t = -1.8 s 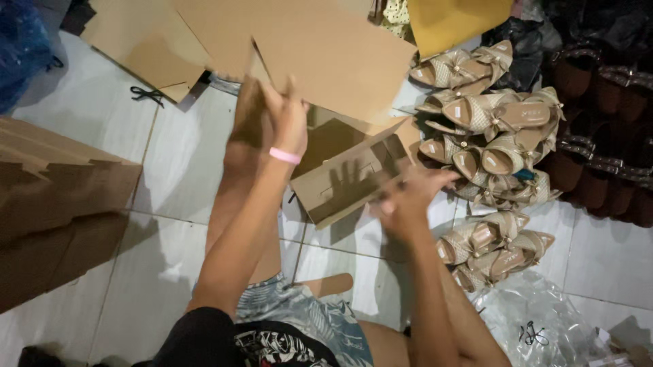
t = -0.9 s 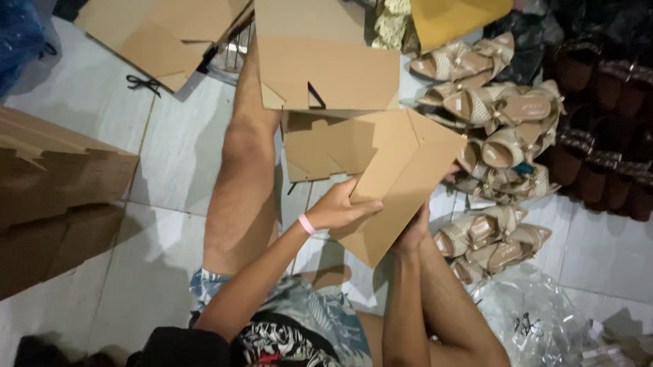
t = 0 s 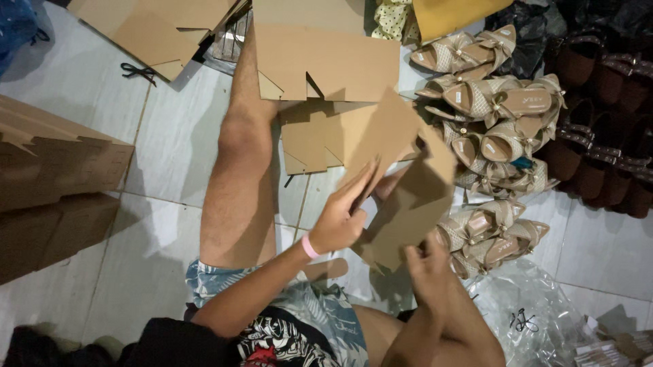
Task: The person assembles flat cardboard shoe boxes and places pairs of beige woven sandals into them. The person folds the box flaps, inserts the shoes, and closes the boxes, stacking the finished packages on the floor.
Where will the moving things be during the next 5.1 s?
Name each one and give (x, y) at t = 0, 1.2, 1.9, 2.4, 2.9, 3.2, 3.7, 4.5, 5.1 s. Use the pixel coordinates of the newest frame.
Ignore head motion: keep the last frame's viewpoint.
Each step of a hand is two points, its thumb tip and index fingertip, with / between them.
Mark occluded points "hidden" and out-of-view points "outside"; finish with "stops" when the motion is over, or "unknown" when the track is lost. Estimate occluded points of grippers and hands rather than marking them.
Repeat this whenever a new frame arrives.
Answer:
stack of flat cardboard box blanks: hidden hidden (351, 126) (351, 126) (351, 126) (351, 126) (348, 127) (349, 117) (360, 150)
pile of flat cardboard box blanks: (153, 29) (153, 29) (153, 29) outside outside outside outside stops
folding cardboard box blank: (403, 183) (352, 141) hidden hidden hidden hidden hidden hidden hidden
flat cardboard box blank: (324, 53) (341, 44) (349, 123) (354, 129) (354, 129) (354, 129) hidden hidden hidden
left hand: (360, 211)/(364, 160) (317, 64)/(263, 26) (314, 152)/(278, 118) outside outside outside (314, 165)/(280, 150) (319, 145)/(312, 131) (303, 184)/(300, 165)
right hand: (405, 239)/(405, 222) (414, 152)/(409, 148) (424, 158)/(422, 150) (429, 161)/(427, 155) (430, 162)/(428, 155) (431, 163)/(429, 156) (427, 162)/(425, 153) (409, 175)/(408, 167) (466, 157)/(449, 130)

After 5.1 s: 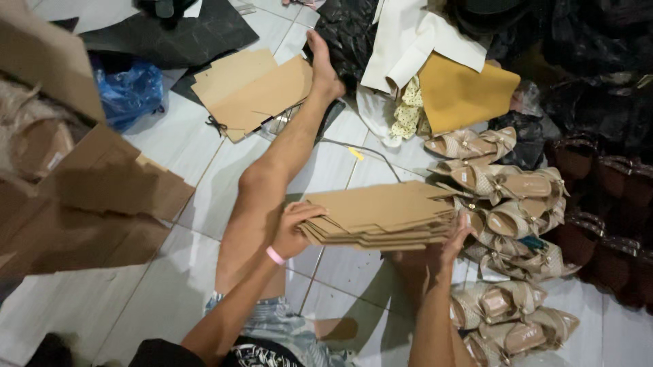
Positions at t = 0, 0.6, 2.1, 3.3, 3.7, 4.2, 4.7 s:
cardboard shoe box: hidden hidden hidden (361, 172) (370, 177) (400, 205) (382, 199)
stack of flat cardboard box blanks: (377, 216) (359, 218) (360, 193) (365, 186) (371, 186) (402, 214) (389, 208)
left hand: (323, 230)/(322, 213) (318, 204)/(304, 186) (231, 95)/(229, 98) (322, 197)/(298, 176) (325, 216)/(302, 187) (341, 198)/(311, 178) (330, 209)/(306, 180)
right hand: (474, 228)/(459, 205) (450, 226)/(435, 211) (415, 207)/(432, 207) (416, 203)/(435, 201) (421, 198)/(427, 194) (467, 250)/(467, 249) (453, 242)/(461, 233)

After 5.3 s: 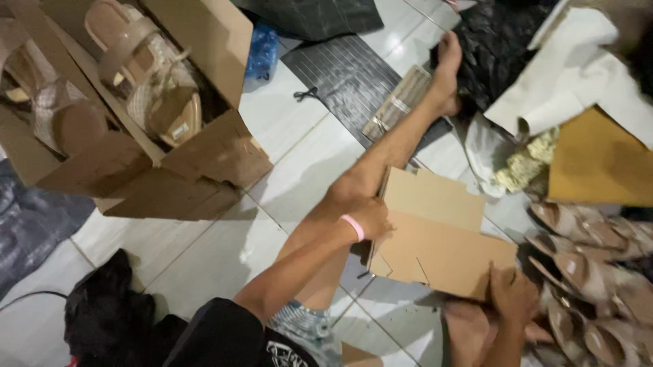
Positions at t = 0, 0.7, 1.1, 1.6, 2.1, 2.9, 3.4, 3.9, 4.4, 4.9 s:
black ribbon bow: (306, 95) (306, 95) (301, 114) (354, 101) (358, 108) (351, 110) (354, 107) (353, 106) (358, 110) (345, 81)
left hand: (399, 220)/(383, 189) (301, 99)/(302, 95) (309, 114)/(304, 120) (355, 105)/(361, 104) (363, 111)/(365, 116) (359, 116)/(360, 113) (359, 113)/(362, 114) (358, 113)/(362, 108) (363, 116)/(366, 111) (346, 88)/(346, 95)
right hand: (491, 261)/(514, 267) (495, 268)/(514, 280) (492, 266)/(511, 279) (487, 261)/(512, 269) (480, 261)/(506, 272) (480, 259)/(504, 269) (481, 260)/(508, 269) (482, 262)/(510, 269) (484, 263)/(515, 269) (483, 264)/(517, 268)

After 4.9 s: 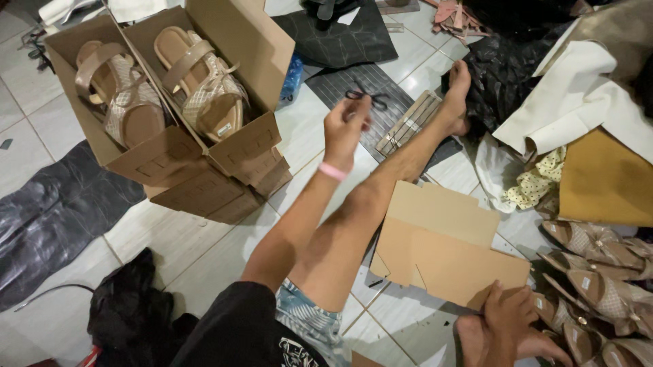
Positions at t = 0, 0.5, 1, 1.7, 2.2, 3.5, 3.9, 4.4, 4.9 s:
black ribbon bow: (365, 98) (365, 148) stops
cardboard shoe box: (447, 248) (448, 245) (424, 249) (445, 250) (453, 258) (466, 262) (459, 253) (472, 252) (472, 252)
left hand: (366, 104)/(366, 110) (398, 255)/(400, 252) (380, 286)/(392, 289) (403, 237)/(415, 212) (401, 241)/(414, 244) (411, 212)/(415, 210) (411, 197)/(401, 204) (378, 171)/(381, 174) (465, 303)/(504, 263)
right hand: (496, 280)/(531, 287) (491, 297)/(515, 294) (478, 292)/(500, 288) (443, 276)/(467, 274) (464, 300)/(466, 291) (481, 295)/(504, 286) (451, 311)/(479, 299) outside outside

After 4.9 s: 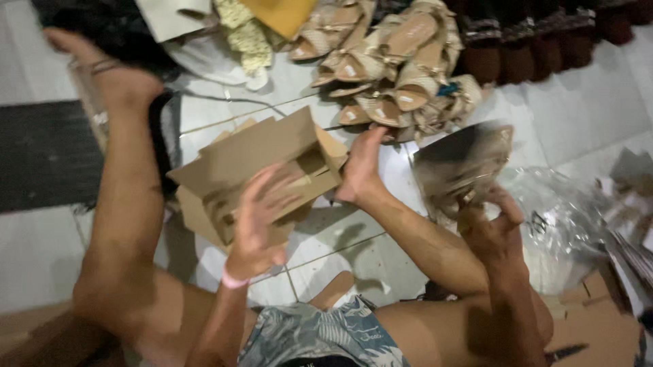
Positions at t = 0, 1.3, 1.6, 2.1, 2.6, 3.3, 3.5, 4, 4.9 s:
beige woven sandal: (461, 168) (328, 230) (333, 231) (336, 229) (325, 214) (329, 212) (327, 211) (321, 213) (295, 226)
beige woven sandal: (464, 178) (419, 214) (422, 217) (422, 223) (387, 232) (390, 230) (389, 230) stops
left hand: (282, 259)/(273, 177) (274, 253)/(287, 231) (275, 250)/(290, 231) (283, 251)/(294, 211) (304, 206)/(298, 186) (290, 199)/(301, 181) (289, 199)/(301, 180) (278, 198)/(287, 184) (260, 224)/(264, 205)
right hand: (463, 201)/(469, 211) (452, 198)/(448, 193) (454, 200)/(452, 196) (446, 204)/(447, 196) (385, 232)/(374, 231) (391, 234)/(383, 238) (396, 237)/(388, 242) (399, 234)/(395, 248) (422, 230)/(411, 230)

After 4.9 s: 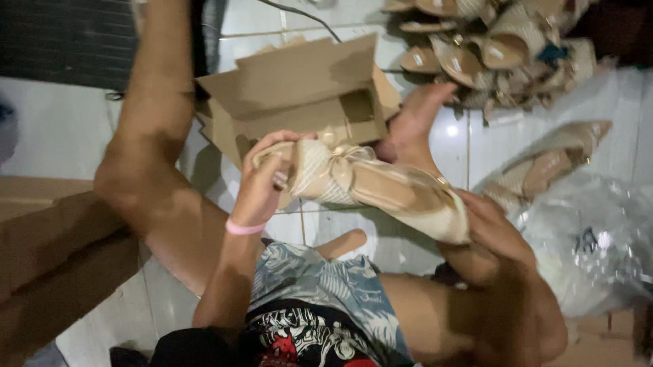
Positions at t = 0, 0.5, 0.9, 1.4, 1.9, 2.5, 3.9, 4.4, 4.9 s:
beige woven sandal: (321, 171) (312, 130) (310, 130) (275, 148) (275, 148) (275, 148) (275, 148) (275, 148) hidden
beige woven sandal: (413, 201) (452, 193) (414, 148) (319, 122) (320, 125) (320, 126) (312, 116) stops
left hand: (284, 159)/(294, 139) (273, 145)/(282, 126) (276, 126)/(277, 118) (266, 148)/(273, 124) (274, 152)/(274, 124) (272, 142)/(272, 127) (256, 139)/(246, 101) (272, 145)/(241, 100) (275, 147)/(244, 99)
right hand: (455, 212)/(443, 209) (500, 206)/(491, 188) (466, 167)/(465, 145) (375, 137)/(343, 129) (365, 121)/(357, 106) (363, 128)/(359, 114) (372, 133)/(360, 100) (357, 129)/(351, 98) (273, 57)/(245, 16)

